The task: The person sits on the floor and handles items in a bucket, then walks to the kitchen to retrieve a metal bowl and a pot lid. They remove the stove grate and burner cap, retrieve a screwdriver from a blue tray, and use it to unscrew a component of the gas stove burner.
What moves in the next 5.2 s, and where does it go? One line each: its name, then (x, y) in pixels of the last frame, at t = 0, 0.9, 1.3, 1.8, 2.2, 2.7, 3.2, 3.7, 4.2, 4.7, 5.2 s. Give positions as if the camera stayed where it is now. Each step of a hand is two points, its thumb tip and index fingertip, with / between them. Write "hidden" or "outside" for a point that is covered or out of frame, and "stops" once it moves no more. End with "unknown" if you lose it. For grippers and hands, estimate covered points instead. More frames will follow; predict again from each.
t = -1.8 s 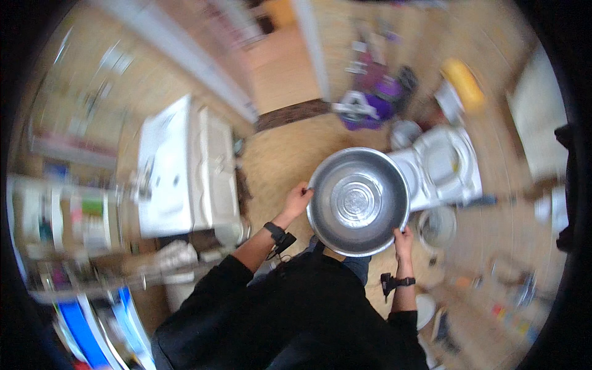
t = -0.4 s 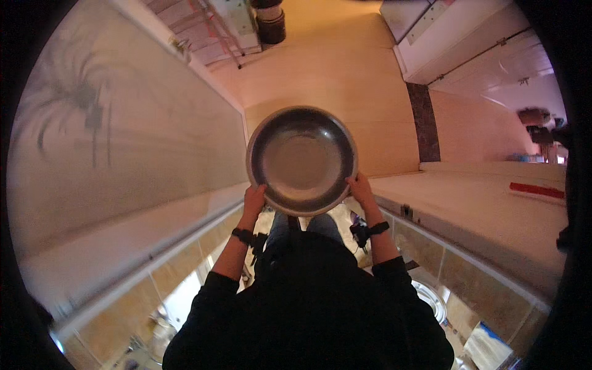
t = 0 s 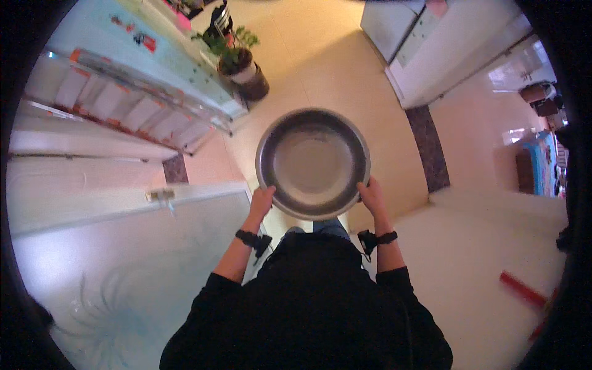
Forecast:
large steel basin: (313, 164) outside outside outside outside (145, 8) (112, 41) (87, 75) (70, 102) (61, 121) (56, 135)
left hand: (273, 190)/(274, 197) (283, 3)/(283, 10) outside outside outside (148, 12)/(150, 15) (119, 42)/(121, 44) (90, 77)/(92, 78) (72, 107)/(73, 110) (62, 125)/(63, 127) (57, 140)/(58, 142)
right hand: (359, 185)/(360, 180) outside outside outside outside outside (115, 30)/(117, 31) (90, 64)/(92, 65) (72, 92)/(73, 92) (64, 110)/(65, 111) (57, 125)/(58, 125)

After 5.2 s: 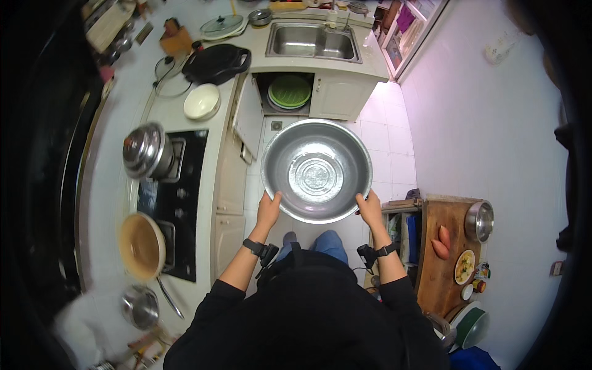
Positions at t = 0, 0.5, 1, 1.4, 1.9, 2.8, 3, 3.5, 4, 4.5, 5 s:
large steel basin: (316, 171) (310, 78) (308, 55) (309, 70) (311, 68) (305, 50) stops
cream enamel bowl: (202, 102) (202, 102) (202, 102) (202, 102) (202, 102) (202, 102) (202, 102) (202, 102) (217, 96) (328, 57) (372, 40)
left hand: (277, 192)/(274, 187) (282, 81)/(284, 89) (285, 54)/(282, 58) (283, 63)/(283, 70) (278, 71)/(277, 78) (230, 83)/(221, 91) (232, 72)/(222, 77) (214, 139)/(214, 143) (204, 122)/(207, 123) (301, 65)/(305, 66) (350, 45)/(350, 47)
right hand: (357, 193)/(358, 190) (347, 84)/(345, 89) (333, 56)/(333, 60) (330, 70)/(333, 74) (333, 62)/(335, 65) (251, 69)/(251, 73) (249, 58)/(251, 63) (223, 97)/(223, 99) (233, 85)/(234, 89) (351, 66)/(349, 69) (391, 48)/(387, 53)

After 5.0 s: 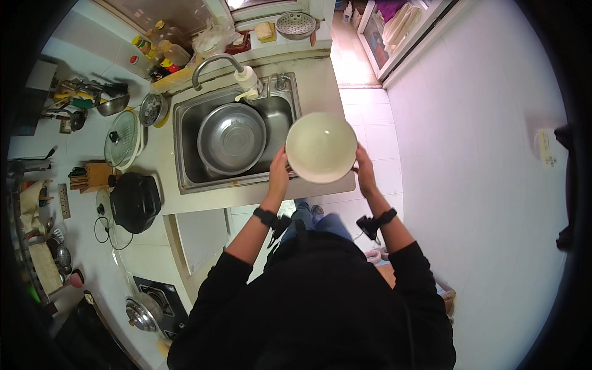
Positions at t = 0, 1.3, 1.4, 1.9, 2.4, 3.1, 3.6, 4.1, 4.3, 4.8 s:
cream enamel bowl: (321, 147) (317, 78) stops
steel steamer pot with lid: (143, 313) (143, 313) (143, 313) (143, 313) (143, 313) (144, 311) (173, 290) (289, 229) (319, 198) (328, 161)
left hand: (283, 156)/(287, 146) (280, 244)/(274, 238) (274, 268)/(268, 262) (235, 335)/(233, 326) (185, 344)/(183, 336) (153, 333)/(152, 324) (154, 303)/(158, 291) (235, 221)/(251, 213) (268, 185)/(284, 183) (278, 159)/(289, 158)
right hand: (359, 149)/(354, 141) (310, 184)/(303, 187) (292, 214)/(287, 214) (218, 283)/(217, 280) (150, 290)/(152, 287) (134, 292)/(137, 285) (189, 284)/(191, 270) (341, 228)/(341, 214) (370, 204)/(369, 194) (373, 156)/(368, 150)

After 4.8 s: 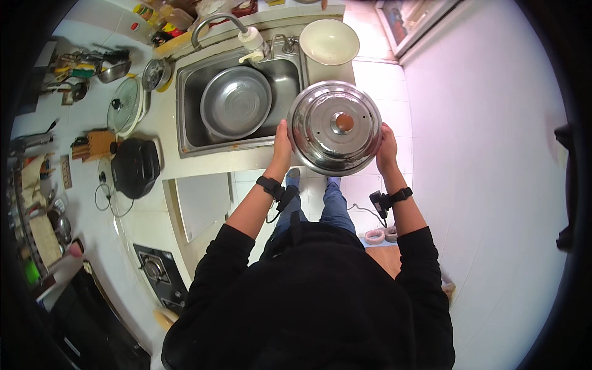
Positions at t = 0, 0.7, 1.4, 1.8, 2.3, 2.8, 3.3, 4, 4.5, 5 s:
steel steamer pot with lid: (334, 128) (321, 136) hidden hidden hidden hidden hidden hidden hidden hidden
black square stove grate: (154, 268) (154, 268) (154, 268) (154, 268) (157, 266) (156, 267) (156, 266) (144, 257) (146, 229) (138, 228)
left hand: (281, 122)/(294, 122) (238, 204)/(241, 196) (191, 276)/(196, 273) (177, 270)/(183, 270) (173, 265)/(180, 267) (173, 265)/(181, 268) (170, 265)/(178, 267) (164, 260)/(172, 264) (165, 235)/(172, 241) (152, 230)/(160, 236)
right hand: (383, 127)/(378, 121) (307, 180)/(302, 180) (174, 254)/(173, 250) (151, 249)/(146, 246) (154, 247)/(154, 244) (153, 248)/(154, 246) (154, 248)/(153, 245) (143, 241)/(143, 237) (147, 211)/(148, 207) (136, 211)/(136, 207)

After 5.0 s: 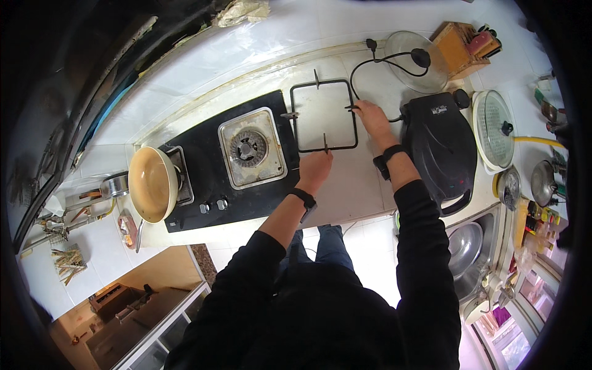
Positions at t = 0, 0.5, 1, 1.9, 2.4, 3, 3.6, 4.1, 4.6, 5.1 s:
ring-shaped burner cap: (248, 148) (248, 148) (248, 148) (248, 147) (247, 149) (249, 148) (249, 148) (258, 176) (325, 181) (337, 171)
left hand: (331, 153)/(322, 166) (339, 157)/(333, 165) (258, 220)/(260, 219) (236, 212)/(237, 208) (243, 159)/(243, 160) (245, 157)/(244, 158) (245, 157)/(242, 155) (254, 188)/(248, 178) (317, 198)/(308, 182) (331, 191)/(321, 174)
right hand: (353, 110)/(357, 107) (369, 117)/(370, 104) (293, 191)/(295, 174) (256, 163)/(265, 132) (264, 155)/(268, 130) (271, 145)/(270, 128) (265, 142)/(266, 130) (285, 176)/(284, 164) (352, 183)/(355, 171) (363, 171)/(366, 160)

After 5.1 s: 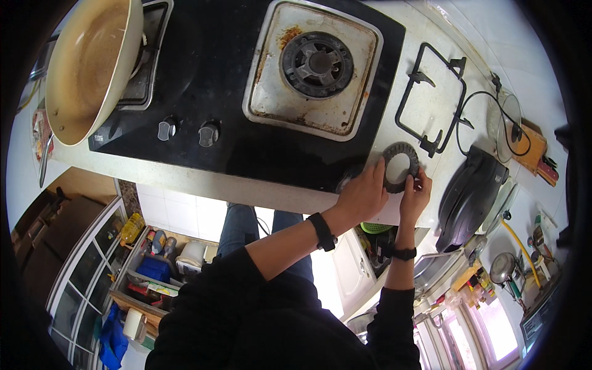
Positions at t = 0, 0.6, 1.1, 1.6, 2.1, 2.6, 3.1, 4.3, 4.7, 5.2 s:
left hand: (382, 189)/(378, 158) (378, 190)/(379, 168) (330, 191)/(328, 175) (305, 168)/(304, 153) (300, 165)/(300, 149) (213, 215)/(209, 222) (170, 292)/(164, 281) (49, 239)/(50, 236) (38, 228)/(40, 228) (32, 219)/(34, 219)
right hand: (410, 177)/(418, 168) (396, 178)/(414, 166) (356, 160)/(385, 138) (306, 100)/(352, 55) (312, 104)/(361, 62) (269, 205)/(274, 204) (177, 264)/(166, 256) (45, 220)/(44, 217) (34, 208)/(34, 206) (24, 195)/(24, 192)

